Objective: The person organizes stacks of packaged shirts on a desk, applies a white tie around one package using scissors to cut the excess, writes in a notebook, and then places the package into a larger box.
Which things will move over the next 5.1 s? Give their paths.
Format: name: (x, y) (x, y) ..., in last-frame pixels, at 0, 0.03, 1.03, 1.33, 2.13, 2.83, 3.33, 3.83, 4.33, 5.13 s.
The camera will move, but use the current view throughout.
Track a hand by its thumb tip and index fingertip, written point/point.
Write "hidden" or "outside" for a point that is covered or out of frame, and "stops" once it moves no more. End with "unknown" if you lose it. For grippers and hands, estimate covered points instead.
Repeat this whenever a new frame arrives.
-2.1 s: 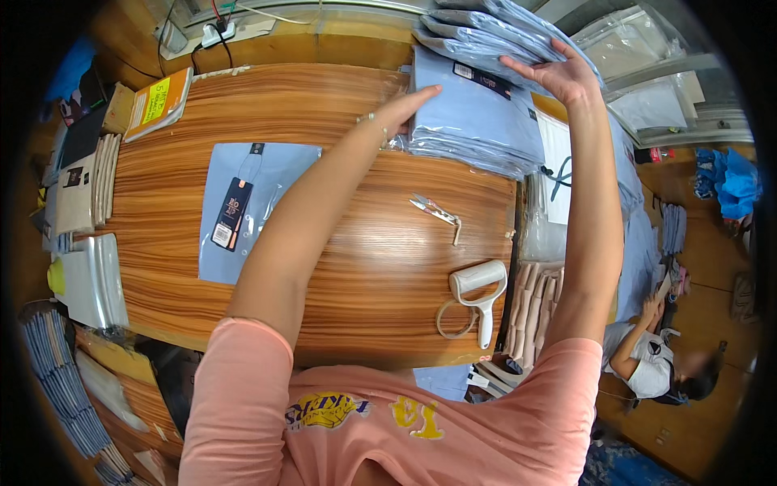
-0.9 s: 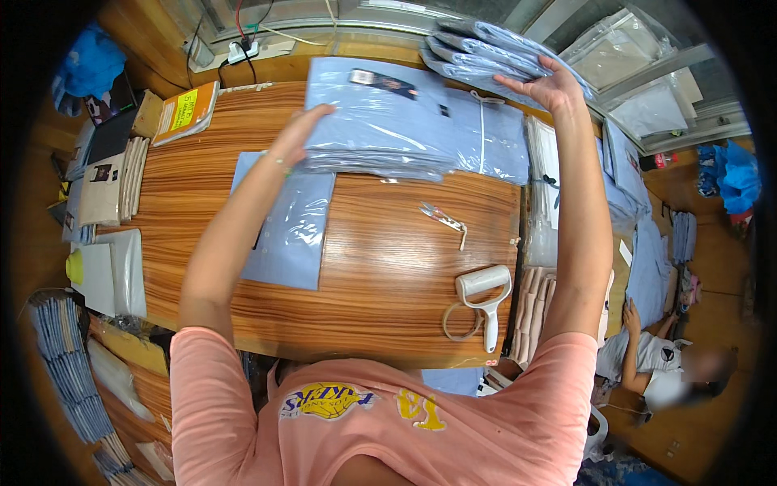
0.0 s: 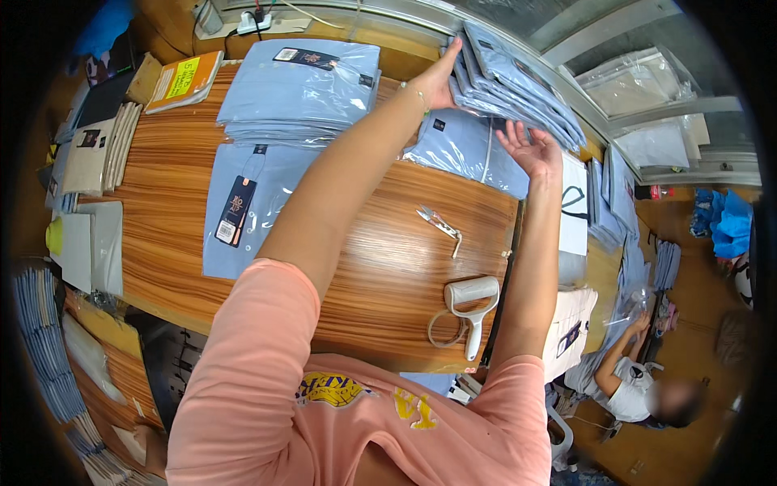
packaged blue shirt: (255, 207) (255, 207) (255, 207) (255, 207) (265, 230) (276, 254) (278, 247) (273, 253) stops
stack of packaged blue shirts: (516, 85) (514, 83) (502, 129) (497, 128) (485, 130) stops
left hand: (460, 39)/(478, 68) (459, 35)/(484, 63) (480, 127)/(448, 105) (479, 125)/(442, 102) (291, 293)/(286, 257) (278, 229)/(282, 200) (292, 224)/(289, 195) (124, 242)/(129, 231) (140, 282)/(143, 277) (125, 290)/(127, 288)
right hand: (540, 130)/(529, 123) (535, 131)/(528, 122) (559, 164)/(544, 162) (545, 140)/(537, 149) (431, 240)/(442, 200) (287, 232)/(289, 205) (289, 222)/(297, 196) (289, 221)/(287, 193) (288, 225)/(297, 195) (283, 227)/(293, 198)

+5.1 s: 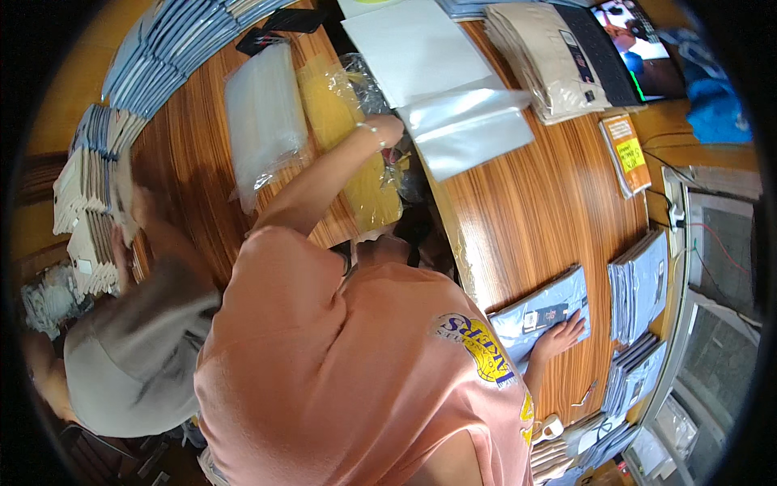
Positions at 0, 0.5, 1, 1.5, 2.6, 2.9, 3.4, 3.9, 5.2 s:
white tie string: hidden (549, 317) (615, 321) (533, 252) (524, 240) stops
packaged blue shirt: hidden hidden hidden hidden (633, 305) (651, 352) (547, 336) (537, 320) hidden
left hand: (387, 138)/(385, 136) (584, 330)/(563, 320) (702, 279)/(695, 282) (523, 227)/(525, 223) (539, 281)/(554, 254) (542, 276)/(556, 252) (577, 275)/(574, 287) (554, 283)/(568, 264) (529, 306)/(545, 279)
right hand: (566, 322)/(580, 312) (546, 309)/(594, 276) (549, 361)/(544, 356) (557, 349)/(554, 351) (624, 338)/(620, 330) (658, 368)/(659, 379) (577, 362)/(575, 351) (632, 329)/(633, 327) (574, 365)/(574, 359)

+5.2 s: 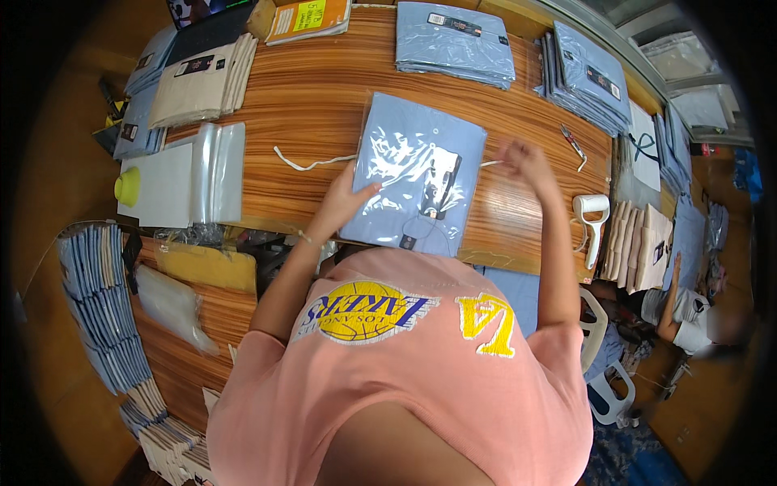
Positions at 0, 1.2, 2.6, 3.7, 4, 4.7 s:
packaged blue shirt: (415, 174) (414, 209) hidden hidden hidden hidden
packaged blue shirt: hidden (433, 119) (411, 167) (417, 181) (417, 181) hidden
packaged blue shirt: hidden hidden (453, 41) (277, 151) (277, 151) (286, 145)
packaged blue shirt: hidden hidden hidden (434, 78) (413, 113) (416, 178)
left hand: (376, 185)/(364, 155) (390, 107)/(398, 95) (370, 172)/(365, 146) (397, 74)/(404, 62) (367, 110)/(372, 90) (322, 150)/(298, 133)
right hand: (504, 151)/(500, 148) (507, 121)/(480, 122) (486, 60)/(476, 64) (491, 71)/(477, 73) (475, 97)/(461, 98) (477, 196)/(480, 187)

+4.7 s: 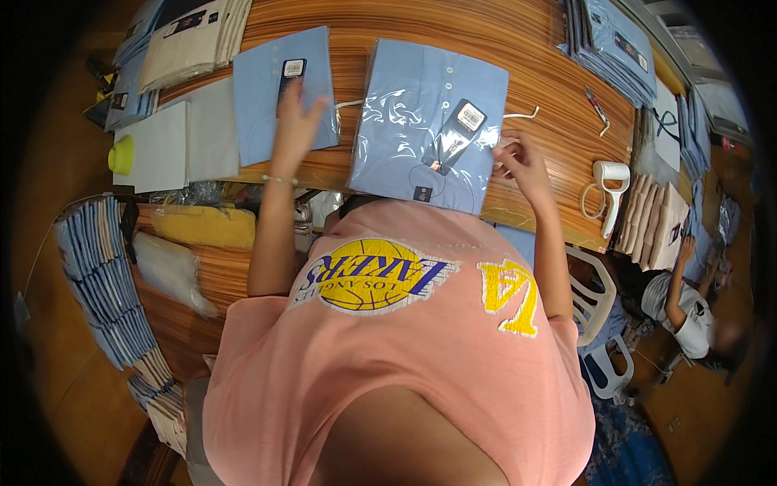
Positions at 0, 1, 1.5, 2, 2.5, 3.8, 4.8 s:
packaged blue shirt: (284, 95) (292, 47) (433, 120) (436, 122) (437, 123) (440, 121) (436, 127)
left hand: (325, 98)/(298, 81) outside (384, 103)/(365, 71) (367, 108)/(349, 94) (356, 109)/(356, 109) (438, 93)/(441, 64) (423, 45)/(413, 26)
right hand: (495, 148)/(498, 139) (267, 31)/outside (474, 131)/(511, 105) (504, 136)/(522, 131) (534, 145)/(527, 139) (444, 91)/(454, 63) (468, 53)/(484, 28)

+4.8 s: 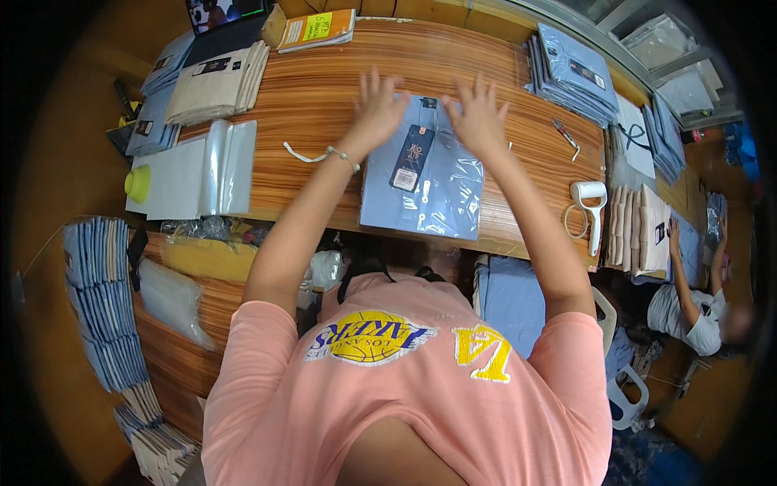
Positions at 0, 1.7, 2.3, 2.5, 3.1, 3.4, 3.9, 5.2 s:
left hand: (409, 97)/(400, 81) (418, 110)/(411, 97) (417, 114)/(408, 101) (417, 110)/(411, 100) (433, 104)/(432, 98) (437, 113)/(422, 114) (411, 116)/(404, 106) (374, 222)/(365, 190)
right hand: (445, 99)/(457, 77) (422, 112)/(432, 100) (419, 115)/(427, 102) (422, 111)/(434, 98) (433, 102)/(453, 92) (448, 129)/(446, 115) (452, 126)/(448, 110) (466, 227)/(485, 195)

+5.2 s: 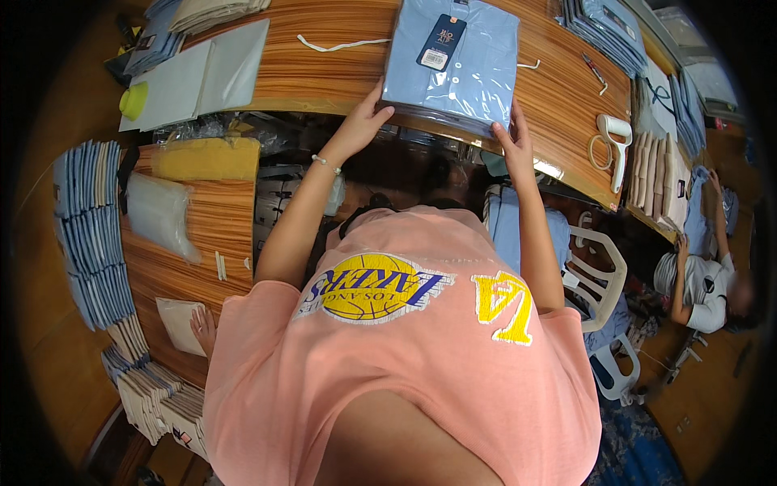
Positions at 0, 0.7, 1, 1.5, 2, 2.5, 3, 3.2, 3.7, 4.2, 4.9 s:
white tie string: (352, 45) (352, 45) (352, 45) (367, 43) (368, 55) (360, 58) (403, 43) (399, 51) (409, 45) (454, 51) (458, 50)
left hand: (393, 108)/(384, 78) (382, 111)/(381, 96) (381, 113)/(378, 96) (347, 60)/(353, 44) (348, 61)/(348, 60) (330, 57)/(325, 70) (462, 53)/(456, 54) (459, 65)/(454, 62) (463, 71)/(461, 62) (464, 65)/(457, 52) (468, 60)/(465, 50)
right hand: (493, 125)/(513, 99) (484, 131)/(501, 115) (480, 134)/(503, 114) (532, 100)/(532, 90) (530, 111)/(531, 112) (542, 101)/(546, 107) (474, 51)/(477, 54) (466, 64)/(467, 62) (446, 38)/(449, 41) (470, 48)/(468, 53) (484, 63)/(487, 67)

